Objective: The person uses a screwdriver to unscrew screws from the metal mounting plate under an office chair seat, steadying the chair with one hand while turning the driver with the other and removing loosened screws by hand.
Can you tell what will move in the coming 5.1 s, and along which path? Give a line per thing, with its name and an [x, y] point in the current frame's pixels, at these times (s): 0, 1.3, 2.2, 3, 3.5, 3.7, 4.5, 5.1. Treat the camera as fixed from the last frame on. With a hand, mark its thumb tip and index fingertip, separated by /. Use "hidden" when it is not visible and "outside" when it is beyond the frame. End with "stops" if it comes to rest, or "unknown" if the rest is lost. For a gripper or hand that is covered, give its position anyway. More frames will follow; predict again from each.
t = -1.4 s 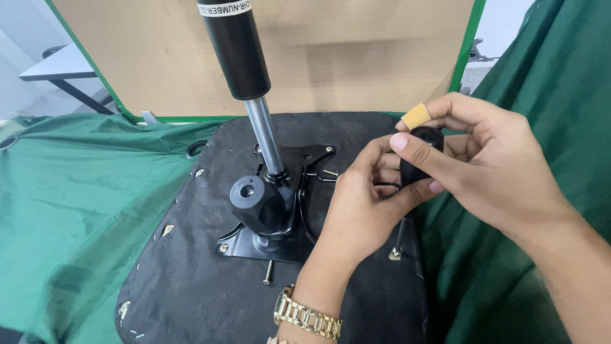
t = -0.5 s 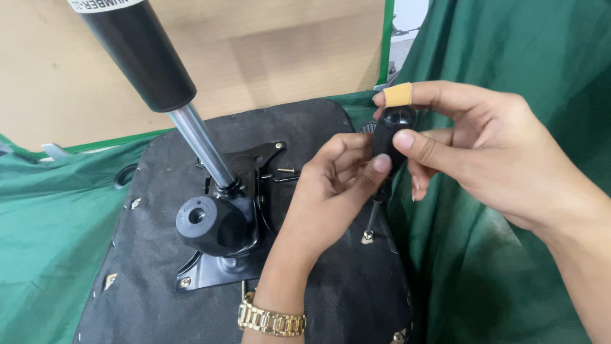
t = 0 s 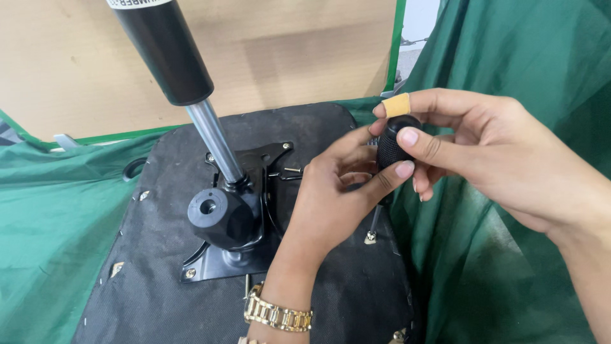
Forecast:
black-handled screwdriver: [390, 162] [380, 171] [376, 155] [380, 162] [378, 161] [379, 157] [386, 155] [384, 162]
left hand: [408, 168]/[390, 138] [400, 175]/[388, 150] [390, 159]/[377, 137] [391, 158]/[373, 138] [405, 161]/[375, 137] [404, 154]/[381, 132] [392, 156]/[386, 134] [400, 153]/[387, 134]
right hand: [400, 133]/[384, 116] [374, 151]/[373, 120] [377, 134]/[367, 113] [367, 138]/[371, 118] [376, 132]/[374, 112] [377, 127]/[368, 114] [396, 121]/[381, 111] [391, 126]/[375, 114]

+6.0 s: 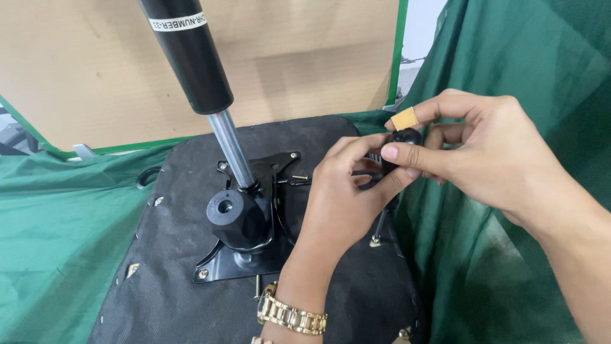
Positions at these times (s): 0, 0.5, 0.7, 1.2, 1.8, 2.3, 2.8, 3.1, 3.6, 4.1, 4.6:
black-handled screwdriver: [392, 169] [391, 167] [390, 165] [387, 171] [386, 172] [387, 179] [384, 177] [381, 177] [387, 180] stops
left hand: [413, 174]/[389, 140] [411, 168]/[391, 138] [402, 164]/[384, 138] [388, 165]/[375, 142] [400, 171]/[378, 149] [404, 172]/[378, 139] [403, 176]/[376, 128] [387, 170]/[354, 110] [380, 167]/[327, 97] [405, 180]/[368, 119] [400, 174]/[380, 141]
right hand: [396, 151]/[397, 130] [397, 144]/[400, 128] [401, 143]/[391, 126] [396, 146]/[391, 126] [393, 143]/[389, 128] [377, 154]/[377, 133] [385, 149]/[373, 128] [388, 142]/[368, 116] [392, 151]/[388, 113] [389, 165]/[390, 127] [390, 149]/[389, 127]

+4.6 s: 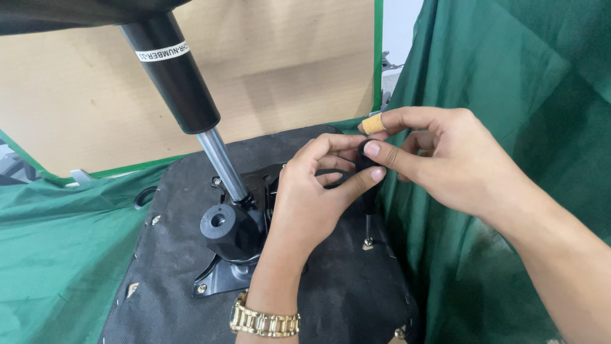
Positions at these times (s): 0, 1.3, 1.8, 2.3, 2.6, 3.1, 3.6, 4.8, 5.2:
left hand: [381, 175]/[362, 145] [388, 174]/[361, 148] [378, 172]/[356, 144] [381, 175]/[357, 151] [383, 177]/[366, 148] [384, 178]/[362, 149] [383, 175]/[349, 122] [386, 171]/[354, 123] [389, 175]/[370, 151]
right hand: [371, 151]/[370, 131] [372, 159]/[369, 137] [377, 150]/[368, 132] [366, 153]/[354, 132] [367, 163]/[372, 137] [369, 153]/[363, 135] [372, 155]/[362, 138] [379, 145]/[365, 130] [374, 162]/[374, 141]

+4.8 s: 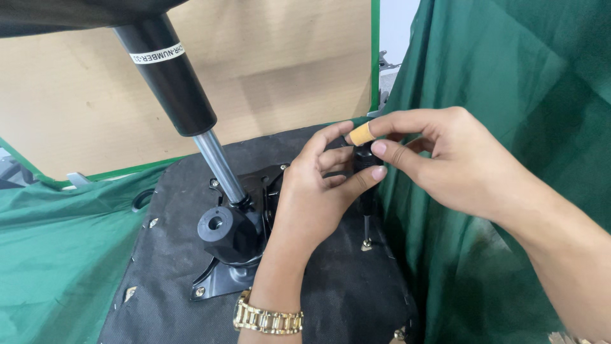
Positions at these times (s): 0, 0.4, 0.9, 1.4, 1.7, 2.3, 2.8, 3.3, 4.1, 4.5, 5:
left hand: [383, 173]/[350, 125] [386, 177]/[367, 153] [384, 177]/[342, 119] [383, 177]/[369, 151] [385, 178]/[367, 144] [382, 175]/[363, 146] [374, 159]/[365, 130] [377, 168]/[365, 139] [381, 167]/[369, 138] [378, 168]/[364, 136] [378, 168]/[355, 125]
right hand: [376, 147]/[362, 132] [371, 164]/[371, 143] [374, 157]/[372, 136] [370, 162]/[372, 136] [370, 162]/[367, 138] [373, 152]/[366, 134] [368, 140]/[372, 121] [363, 146]/[362, 125] [361, 155]/[374, 130] [371, 146]/[361, 130] [370, 146]/[358, 125]

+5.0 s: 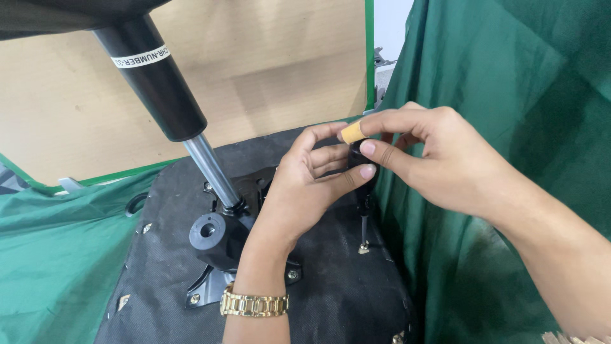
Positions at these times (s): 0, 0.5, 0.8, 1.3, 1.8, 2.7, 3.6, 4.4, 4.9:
left hand: [370, 171]/[347, 127] [375, 172]/[355, 123] [372, 172]/[358, 134] [371, 169]/[363, 144] [369, 173]/[371, 151] [368, 171]/[350, 145] [372, 172]/[358, 144] [374, 177]/[367, 154] [373, 176]/[346, 128]
right hand: [361, 149]/[350, 128] [357, 154]/[360, 135] [359, 151]/[362, 132] [363, 152]/[351, 134] [347, 159]/[346, 138] [352, 154]/[357, 131] [361, 152]/[363, 132] [364, 157]/[355, 141] [359, 152]/[350, 134]

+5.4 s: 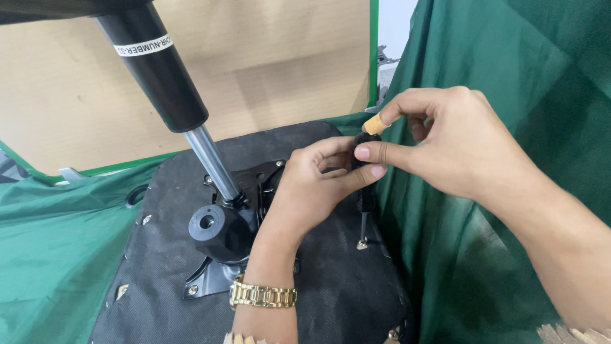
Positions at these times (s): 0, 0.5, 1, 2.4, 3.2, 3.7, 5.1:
black-handled screwdriver: [366, 179] [367, 175] [362, 172] [357, 168] [365, 168] [367, 165] [362, 167]
left hand: [383, 171]/[371, 143] [385, 172]/[378, 147] [382, 172]/[377, 149] [370, 165]/[373, 152] [380, 174]/[381, 164] [384, 170]/[383, 159] [377, 173]/[380, 160]
right hand: [363, 150]/[377, 128] [364, 149]/[377, 128] [373, 146]/[361, 124] [355, 138]/[348, 117] [353, 145]/[349, 121] [359, 134]/[362, 126] [361, 138]/[349, 124]

